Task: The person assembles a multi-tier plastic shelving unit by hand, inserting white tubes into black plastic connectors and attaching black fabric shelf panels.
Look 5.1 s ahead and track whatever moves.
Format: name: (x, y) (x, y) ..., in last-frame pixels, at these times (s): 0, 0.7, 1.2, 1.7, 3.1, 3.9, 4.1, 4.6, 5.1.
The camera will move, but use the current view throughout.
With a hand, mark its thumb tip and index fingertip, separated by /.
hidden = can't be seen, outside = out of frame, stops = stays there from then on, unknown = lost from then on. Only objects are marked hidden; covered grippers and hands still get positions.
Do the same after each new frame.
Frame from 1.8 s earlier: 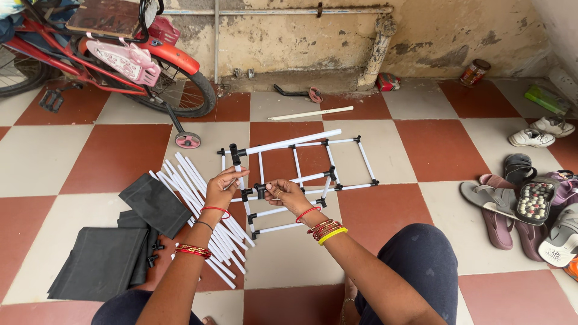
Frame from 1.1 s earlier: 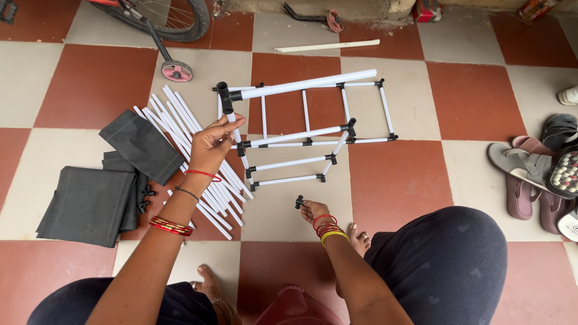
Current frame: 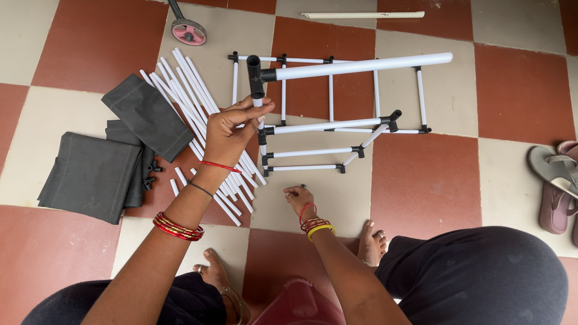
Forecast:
white tube ladder frame with black connectors: (321, 127) (326, 126) (325, 128) (328, 138) (320, 136) (323, 135) (324, 134) (319, 132) (314, 134)
short white tube: hidden (247, 199) (255, 205) (266, 187) (416, 108) (423, 101) stops
left hand: (261, 121)/(270, 105) (273, 127)/(284, 117) (270, 123)/(280, 109) (265, 124)/(255, 117) (256, 120)/(260, 114) (258, 120)/(261, 113) (257, 120)/(260, 114) (254, 119)/(247, 114) (367, 143)/(369, 127)
right hand: (288, 193)/(285, 191) (248, 225)/(238, 216) (250, 206)/(248, 205) (265, 184)/(266, 176) (445, 86)/(443, 78) (445, 78)/(449, 71) (450, 79)/(453, 67) (437, 84)/(440, 72) (437, 87)/(441, 73)

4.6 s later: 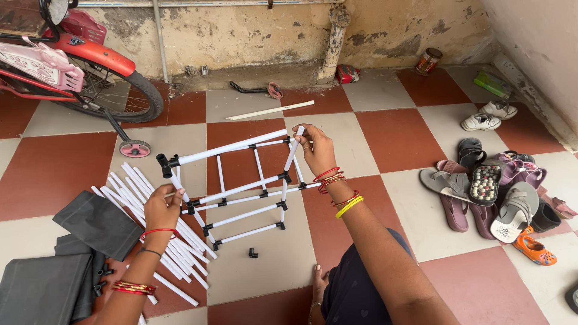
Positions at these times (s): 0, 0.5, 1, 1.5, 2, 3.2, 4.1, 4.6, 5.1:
white tube ladder frame with black connectors: (239, 190) (235, 191) (233, 195) (235, 197) (237, 197) stops
left hand: (182, 190)/(177, 188) (278, 189)/(276, 177) (278, 181)/(276, 179) (282, 183)/(277, 183) (284, 184)/(281, 185) (283, 185)/(280, 185) (284, 186)/(284, 188) stops
right hand: (297, 136)/(296, 129) (298, 137)/(296, 129) (295, 140)/(295, 133) (293, 142)/(295, 136) (287, 144)/(298, 143) (285, 141)/(298, 137) (282, 141)/(294, 156) (286, 151)/(295, 156) (299, 183)/(306, 171)

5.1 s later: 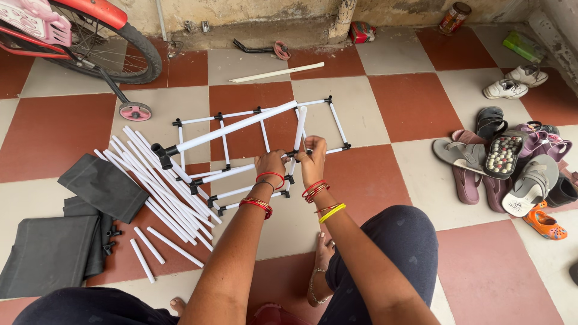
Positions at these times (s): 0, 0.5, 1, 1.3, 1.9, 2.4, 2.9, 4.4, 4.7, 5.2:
white tube ladder frame with black connectors: (240, 170) (236, 165) (237, 157) (237, 155) (241, 156) (239, 157) (238, 164) stops
black plastic connector: hidden hidden hidden hidden hidden (280, 191) (305, 166) (297, 87) (299, 87) (303, 93)
short white tube: (300, 128) (296, 122) (298, 112) (298, 110) (301, 112) (295, 113) (294, 121) (294, 127) stops
left hand: (286, 158)/(287, 157) (280, 156)/(283, 145) (271, 158)/(284, 126) (271, 157)/(283, 124) (275, 162)/(287, 129) (272, 167)/(284, 132) (273, 171)/(281, 150) (278, 175)/(281, 155) stops
right hand: (300, 153)/(308, 142) (284, 198)/(282, 192) (266, 231)/(262, 220) (259, 242)/(253, 226) (262, 215)/(264, 212) (283, 191)/(284, 191) (313, 164)/(312, 166) (296, 96)/(292, 80) (297, 96)/(294, 81) (295, 105)/(297, 92)

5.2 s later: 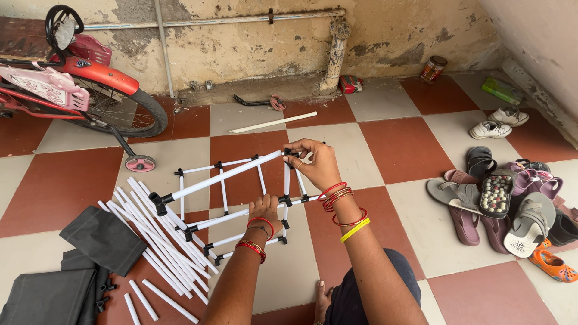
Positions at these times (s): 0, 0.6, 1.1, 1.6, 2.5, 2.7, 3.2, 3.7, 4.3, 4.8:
black plastic connector: (290, 153) (287, 163) (283, 161) (284, 155) (288, 164) (285, 165) stops
left hand: (274, 225)/(276, 204) (275, 226)/(276, 205) (277, 225)/(277, 205) (274, 233)/(280, 198) (275, 238)/(280, 200) (272, 236)/(279, 202) (266, 167)/(274, 161) (270, 168)/(278, 162) (270, 171)/(277, 168) (273, 172)/(276, 172)
right hand: (285, 160)/(286, 148) (287, 155)/(282, 146) (282, 154)/(294, 156) (280, 154)/(295, 152) (283, 155)/(292, 151) (282, 155)/(295, 154) (285, 156)/(295, 156) (283, 157)/(298, 160) stops

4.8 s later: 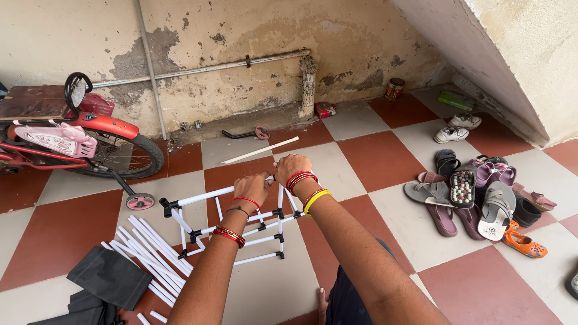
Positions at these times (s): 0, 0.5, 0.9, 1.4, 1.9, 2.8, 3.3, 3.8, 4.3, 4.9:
left hand: (266, 184)/(268, 184) (265, 182)/(267, 182) (277, 181)/(267, 183) (273, 183)/(268, 183) (273, 182)/(268, 184) (267, 183)/(267, 183) (269, 183)/(269, 178) (235, 182)/(243, 179) (171, 194)/(186, 200) (174, 191)/(189, 200)
right hand: (275, 164)/(288, 171) (274, 163)/(287, 171) (275, 162)/(287, 169) (275, 163)/(287, 171) (272, 163)/(285, 171) (276, 163)/(278, 165) (278, 163)/(275, 170) (279, 161)/(275, 171) (282, 162)/(271, 158) (282, 161)/(269, 173)

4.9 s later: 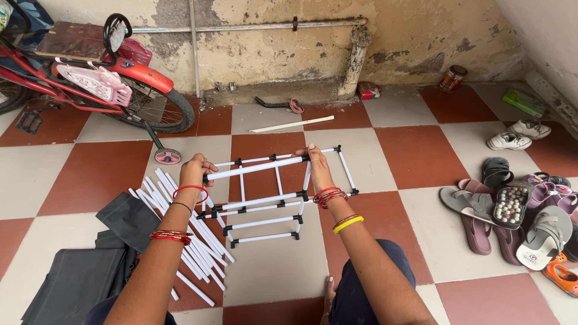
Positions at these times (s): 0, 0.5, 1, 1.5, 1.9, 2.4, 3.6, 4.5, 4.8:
white tube ladder frame with black connectors: (260, 201) (260, 202) (262, 201) (257, 201) (260, 199) (263, 197) (265, 187) (267, 191) (266, 193)
black plastic connector: (305, 157) (309, 157) (314, 154) (318, 151) (327, 147) (330, 144) hidden (334, 139) (332, 140)
short white tube: (307, 177) (308, 178) (309, 176) (309, 174) (315, 170) (316, 167) (308, 161) (318, 160) (318, 162)
short white tube: (159, 277) (159, 277) (159, 277) (159, 277) (159, 277) (159, 277) (161, 275) (171, 268) (186, 262)
left hand: (202, 157)/(215, 169) (200, 158)/(215, 169) (199, 158)/(213, 168) (196, 159)/(210, 163) (193, 221)/(194, 217) (202, 256)/(195, 257) (178, 291)/(167, 298) (193, 280)/(191, 283) (196, 256)/(192, 257)
right hand: (314, 145)/(298, 155) (319, 144)/(298, 148) (229, 214)/(236, 199) (223, 235)/(218, 201) (226, 243)/(220, 200) (230, 239)/(222, 196) (239, 216)/(233, 190) (236, 228)/(230, 194) (232, 236)/(226, 194)

